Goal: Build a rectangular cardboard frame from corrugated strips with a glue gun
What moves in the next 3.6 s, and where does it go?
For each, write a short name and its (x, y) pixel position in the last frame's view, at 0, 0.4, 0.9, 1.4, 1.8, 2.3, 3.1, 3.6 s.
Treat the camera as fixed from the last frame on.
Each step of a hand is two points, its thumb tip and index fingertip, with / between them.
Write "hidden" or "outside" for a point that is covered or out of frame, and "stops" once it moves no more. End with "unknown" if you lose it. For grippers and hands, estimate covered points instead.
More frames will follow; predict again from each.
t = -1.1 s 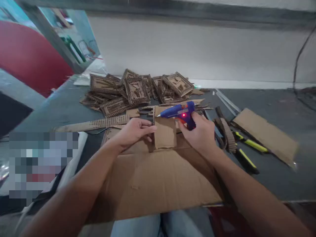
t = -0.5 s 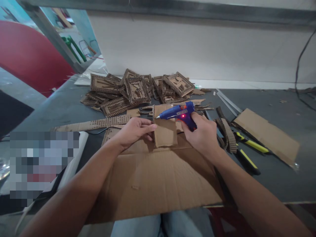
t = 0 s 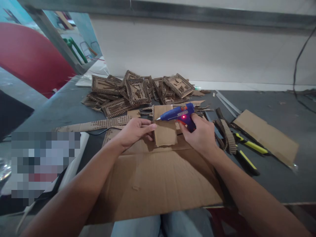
small cardboard panel with corrugated edging: (164, 126) (164, 124) (163, 122) (162, 119) (160, 115) (157, 113) (154, 110) (152, 109)
left hand: (161, 127)/(158, 132) (161, 125)/(157, 132) (159, 124)/(157, 130) (159, 122)/(157, 127) (156, 119)/(154, 125) (154, 117)/(152, 122) (151, 114)/(150, 119) (151, 114)/(149, 118)

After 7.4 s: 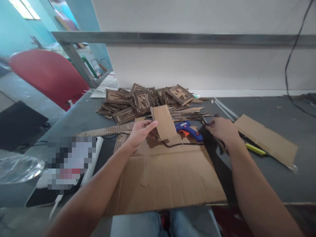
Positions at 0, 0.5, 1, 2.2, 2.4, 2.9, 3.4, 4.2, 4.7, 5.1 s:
blue hot glue gun: (186, 128) (186, 128) (186, 128) (186, 128) (186, 128) (186, 128) (184, 128) (194, 110) (192, 114) (180, 117)
small cardboard panel with corrugated edging: (164, 122) (167, 127) (168, 133) (165, 144) (167, 141) (163, 125) (158, 118) (158, 119) (165, 127) (174, 141)
thin metal blade: (201, 123) (191, 116) (205, 113) (163, 141) (164, 142) (173, 129) (171, 141) (183, 123) (180, 125) (176, 123)
left hand: (161, 123)/(159, 128) (164, 127)/(161, 132) (162, 130)/(161, 134) (165, 135)/(164, 140) (166, 134)/(164, 139) (159, 122)/(158, 127) (153, 117)/(152, 123) (152, 118)/(153, 123) (158, 125)/(158, 127) (168, 136)/(169, 139)
right hand: (207, 129)/(209, 127) (192, 118)/(192, 117) (201, 113)/(197, 109) (173, 135)/(168, 137) (174, 136)/(168, 137) (180, 127)/(175, 128) (179, 132)/(190, 131) (188, 120)/(198, 117) (185, 121)/(195, 119) (178, 130)/(184, 125)

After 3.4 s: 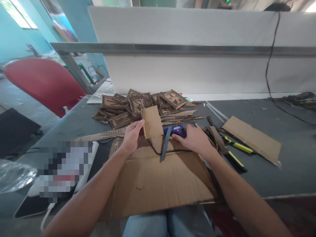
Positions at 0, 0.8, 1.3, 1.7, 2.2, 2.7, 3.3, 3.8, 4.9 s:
blue hot glue gun: (178, 130) (186, 114) (184, 117) (173, 120) (182, 114) (184, 116) (169, 127) (168, 127) (172, 124)
small cardboard panel with corrugated edging: (152, 122) (153, 122) (159, 130) (168, 143) (168, 143) (157, 126) (159, 129) (159, 130) (161, 131)
thin metal blade: (166, 144) (177, 126) (174, 127) (169, 126) (162, 122) (145, 115) (147, 116) (148, 117) (150, 117)
left hand: (147, 121)/(146, 127) (147, 121)/(147, 126) (152, 128)/(152, 130) (162, 138)/(163, 141) (162, 138)/(163, 142) (152, 123)/(153, 127) (155, 125)/(156, 130) (155, 127)/(155, 130) (156, 127)/(158, 131)
right hand: (173, 135)/(184, 134) (181, 122)/(190, 119) (178, 123)/(187, 121) (172, 132)/(178, 128) (178, 121)/(184, 123) (178, 124)/(186, 124) (171, 133)/(173, 129) (171, 135)/(171, 127) (172, 131)/(177, 129)

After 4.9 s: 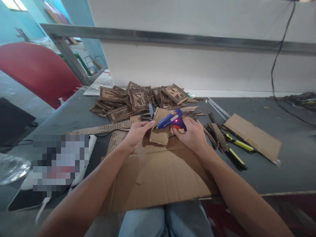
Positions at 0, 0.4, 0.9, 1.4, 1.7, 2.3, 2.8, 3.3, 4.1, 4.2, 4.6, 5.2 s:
blue hot glue gun: (173, 119) (173, 118) (176, 116) (178, 115) (179, 115) (180, 115) (181, 113) (181, 112) (183, 111) (183, 111) (183, 110) (188, 109)
small cardboard panel with corrugated edging: (161, 126) (161, 126) (162, 129) (162, 129) (162, 130) (162, 130) (161, 131) (162, 131) (162, 132) (162, 133) (161, 133) (159, 127)
right hand: (174, 126)/(178, 125) (177, 125)/(177, 121) (177, 123)/(179, 122) (177, 123)/(182, 122) (176, 123)/(183, 121) (178, 123)/(184, 120) (180, 122)/(184, 122) (182, 120)/(183, 119) (183, 120)/(184, 117) (184, 119)/(184, 116) (185, 119)/(185, 114) (183, 118)/(190, 121)

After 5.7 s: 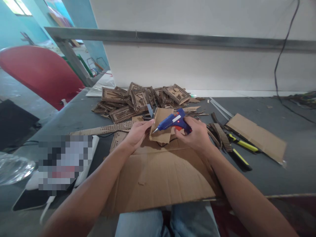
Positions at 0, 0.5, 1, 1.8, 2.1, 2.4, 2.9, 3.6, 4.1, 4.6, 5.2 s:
blue hot glue gun: (175, 120) (171, 123) (172, 122) (175, 118) (176, 117) (178, 115) (182, 112) (187, 109) (190, 109) (190, 121) (187, 122)
small cardboard panel with corrugated edging: (162, 126) (162, 126) (162, 126) (162, 126) (162, 127) (162, 127) (163, 128) (165, 131) (166, 132) (166, 131) (172, 154)
thin metal blade: (150, 111) (150, 111) (150, 112) (152, 112) (152, 111) (153, 111) (154, 112) (157, 113) (157, 114) (158, 113) (170, 128)
left hand: (159, 120)/(160, 125) (160, 120)/(160, 126) (159, 120)/(160, 126) (159, 123)/(160, 127) (160, 124)/(160, 128) (159, 124)/(159, 129) (160, 125)/(161, 129) (161, 126)/(162, 131) (161, 127)/(162, 131) (161, 126)/(161, 132) (166, 145)/(165, 149)
right hand: (176, 128)/(181, 127) (175, 131)/(176, 129) (176, 129)/(176, 126) (178, 126)/(178, 122) (180, 125)/(179, 123) (182, 124)/(180, 119) (183, 121)/(183, 118) (186, 118)/(188, 118) (185, 118)/(191, 121) (184, 121)/(190, 120) (170, 137)/(166, 133)

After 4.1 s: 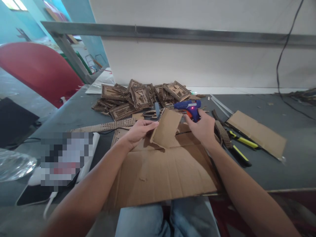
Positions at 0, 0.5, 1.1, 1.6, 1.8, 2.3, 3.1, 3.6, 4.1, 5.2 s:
blue hot glue gun: (191, 106) (190, 118) (187, 118) stops
small cardboard panel with corrugated edging: (166, 128) (166, 127) (173, 150) (169, 137) (168, 135) (163, 132) (164, 133) (164, 135) (163, 136) (165, 138)
thin metal blade: (157, 111) (158, 110) (171, 125) (204, 104) (212, 101) (171, 123) (168, 127) (168, 126) stops
left hand: (161, 124)/(162, 128) (162, 123)/(161, 129) (166, 141)/(166, 145) (165, 130)/(166, 132) (164, 128)/(165, 131) (163, 124)/(164, 129) (165, 125)/(165, 130) (166, 126)/(165, 131) (167, 130)/(165, 133) (169, 131)/(166, 125)
right hand: (185, 115)/(191, 118) (184, 118)/(190, 117) (170, 134)/(166, 130) (197, 107)/(199, 110) (208, 103)/(210, 105) (172, 123)/(176, 107) (168, 126)/(173, 115) (167, 124)/(174, 114) (167, 123)/(173, 113) (167, 124)/(170, 116)

